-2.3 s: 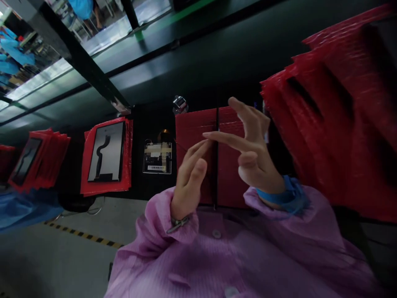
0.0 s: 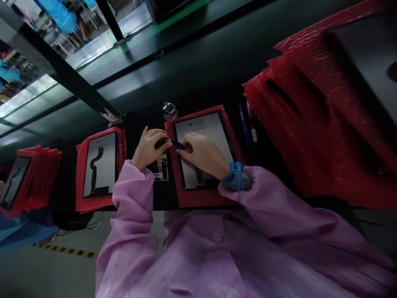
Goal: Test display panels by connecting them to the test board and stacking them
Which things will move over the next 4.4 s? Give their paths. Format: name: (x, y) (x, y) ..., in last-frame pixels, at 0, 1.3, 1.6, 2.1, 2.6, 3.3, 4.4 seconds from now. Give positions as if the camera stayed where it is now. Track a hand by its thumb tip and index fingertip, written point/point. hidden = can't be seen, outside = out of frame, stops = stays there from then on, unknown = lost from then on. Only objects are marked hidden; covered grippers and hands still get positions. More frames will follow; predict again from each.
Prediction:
display panel with black flex cable: (205, 149) (205, 149) (205, 149) (207, 152) (209, 145) hidden (94, 170)
red bubble-wrap sleeve: (206, 157) (206, 157) (206, 157) (207, 159) (208, 152) hidden (96, 176)
orange test board ribbon cable: (163, 139) hidden hidden (156, 132) stops
left hand: (172, 143)/(169, 142) (175, 151)/(175, 156) (175, 150)/(175, 155) (199, 170)/(181, 143) (203, 184)/(177, 158) unknown
right hand: (178, 150)/(184, 151) (179, 152)/(178, 155) (178, 151)/(180, 155) (206, 112)/(205, 104) (212, 83)/(211, 91) (193, 114)/(194, 103) (167, 122)/(161, 111)

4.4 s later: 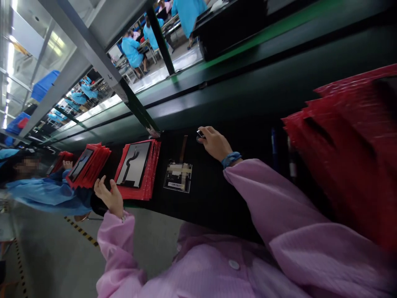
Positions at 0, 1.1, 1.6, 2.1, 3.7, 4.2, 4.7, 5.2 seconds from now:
display panel with black flex cable: outside outside outside (238, 175) (241, 178) stops
red bubble-wrap sleeve: outside outside outside (232, 180) (239, 179) stops
blue pen: (274, 149) (274, 149) (274, 149) hidden (290, 218) (263, 214) outside hidden
blue pen cap: hidden hidden hidden hidden (209, 199) (214, 194) (212, 192) (204, 185)
left hand: (113, 180)/(108, 176) (370, 175)/(386, 163) unknown
right hand: (200, 139)/(197, 129) outside outside/(378, 214) (275, 218)/(270, 208) (265, 206)/(265, 207) (244, 203)/(255, 220) unknown

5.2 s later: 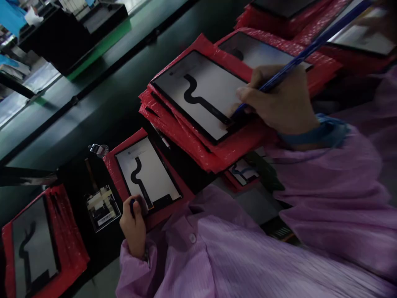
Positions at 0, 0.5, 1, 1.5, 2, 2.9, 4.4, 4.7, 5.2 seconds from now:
blue pen: (298, 60) (320, 62) (187, 189) (172, 213) (156, 145) hidden hidden hidden hidden
blue pen cap: (132, 204) (132, 206) (161, 228) (160, 236) hidden hidden hidden hidden hidden
orange test board ribbon cable: (91, 174) (91, 174) (91, 174) (91, 174) (91, 174) (91, 174) (109, 183) (124, 183) (126, 184)
left hand: (134, 201)/(136, 198) (135, 205)/(135, 199) (167, 230)/(171, 212) (171, 236)/(160, 210) (160, 220)/(139, 204) (154, 216)/(128, 201) (103, 181)/(112, 177) (120, 182)/(125, 185) (124, 183)/(127, 188)
right hand: (230, 94)/(248, 99) (261, 64)/(285, 80) (158, 192)/(175, 205) (153, 218)/(150, 230) (160, 152)/(155, 139) (147, 166)/(145, 157) (116, 175)/(126, 189) (122, 186)/(130, 189) (124, 187)/(132, 188)

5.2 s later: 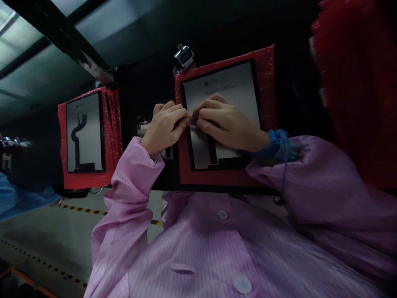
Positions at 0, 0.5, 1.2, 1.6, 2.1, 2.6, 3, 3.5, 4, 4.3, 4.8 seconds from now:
display panel with black flex cable: (223, 115) (223, 115) (223, 115) (223, 115) (223, 115) (223, 121) (220, 110) (157, 128) (162, 128) (225, 101) hidden
orange test board ribbon cable: (189, 120) (189, 124) (189, 121) (187, 115) (171, 110) stops
left hand: (189, 118)/(187, 126) (189, 117)/(187, 126) (199, 122)/(187, 128) (197, 117)/(185, 119) (170, 156)/(168, 143) (185, 157)/(184, 142) (191, 147)/(187, 142) (136, 120)/(135, 111) (128, 128)/(134, 119) (164, 110)/(193, 108) unknown
right hand: (196, 121)/(198, 129) (196, 120)/(196, 129) (195, 125)/(193, 130) (194, 122)/(188, 119) (254, 158)/(256, 137) (246, 155)/(251, 135) (260, 154)/(244, 130) (158, 178)/(157, 137) (201, 150)/(193, 115) (254, 167)/(292, 101) (213, 157)/(260, 53)

